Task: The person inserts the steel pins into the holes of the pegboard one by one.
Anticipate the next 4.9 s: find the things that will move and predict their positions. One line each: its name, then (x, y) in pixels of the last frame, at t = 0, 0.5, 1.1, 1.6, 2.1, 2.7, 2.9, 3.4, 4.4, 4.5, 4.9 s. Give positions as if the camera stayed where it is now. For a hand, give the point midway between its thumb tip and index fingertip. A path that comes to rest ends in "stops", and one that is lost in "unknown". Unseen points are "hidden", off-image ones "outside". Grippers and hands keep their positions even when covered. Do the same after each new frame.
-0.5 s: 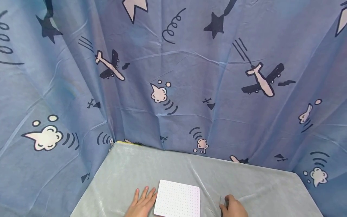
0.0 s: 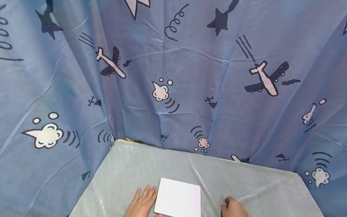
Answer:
thin steel pin: hidden hidden (223, 197) (194, 198) (187, 199) stops

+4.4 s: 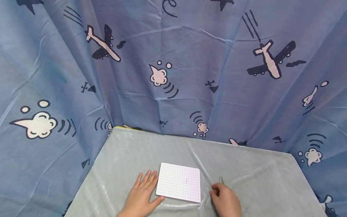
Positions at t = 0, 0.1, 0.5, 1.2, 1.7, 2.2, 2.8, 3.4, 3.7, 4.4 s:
thin steel pin: hidden hidden hidden hidden hidden (213, 189) (203, 182) (192, 184) stops
right hand: (217, 190) (217, 190) (216, 190) (217, 193) (217, 194) (221, 189) (210, 181) (201, 183) (200, 184) (198, 185)

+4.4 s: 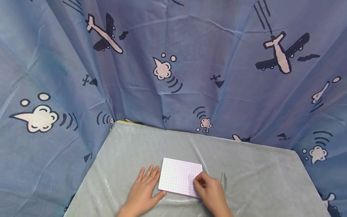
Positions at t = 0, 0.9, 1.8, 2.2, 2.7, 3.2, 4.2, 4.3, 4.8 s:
right hand: (201, 181) (201, 180) (218, 178) (225, 180) (230, 182) (230, 183) (233, 184) (233, 184) (234, 181)

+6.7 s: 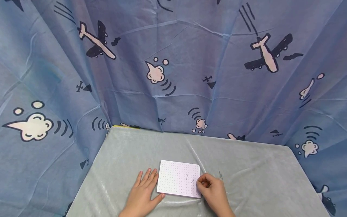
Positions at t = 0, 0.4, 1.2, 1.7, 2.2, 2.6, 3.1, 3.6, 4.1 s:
right hand: (204, 183) (203, 184) (202, 183) (215, 175) (225, 177) (227, 179) stops

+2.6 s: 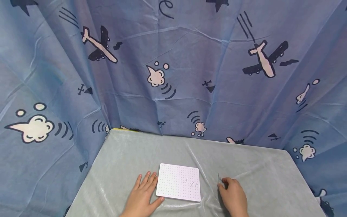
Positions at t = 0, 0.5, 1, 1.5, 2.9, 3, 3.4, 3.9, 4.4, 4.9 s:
thin steel pin: hidden (220, 180) (219, 181) (220, 182) (204, 180) (203, 181) (197, 184) stops
right hand: (226, 182) (225, 183) (226, 184) (227, 182) (210, 180) (209, 180) (204, 183) stops

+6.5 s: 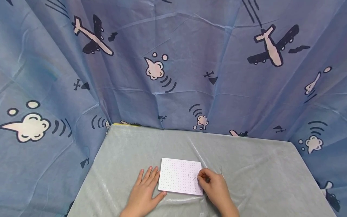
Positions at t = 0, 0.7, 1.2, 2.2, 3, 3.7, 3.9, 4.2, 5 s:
thin steel pin: hidden hidden (223, 176) (223, 178) (221, 174) (206, 175) (203, 176) (203, 175) (199, 174)
right hand: (205, 177) (218, 173) (231, 178) (231, 181) (228, 174) (213, 175) (211, 175) (210, 174) (206, 172)

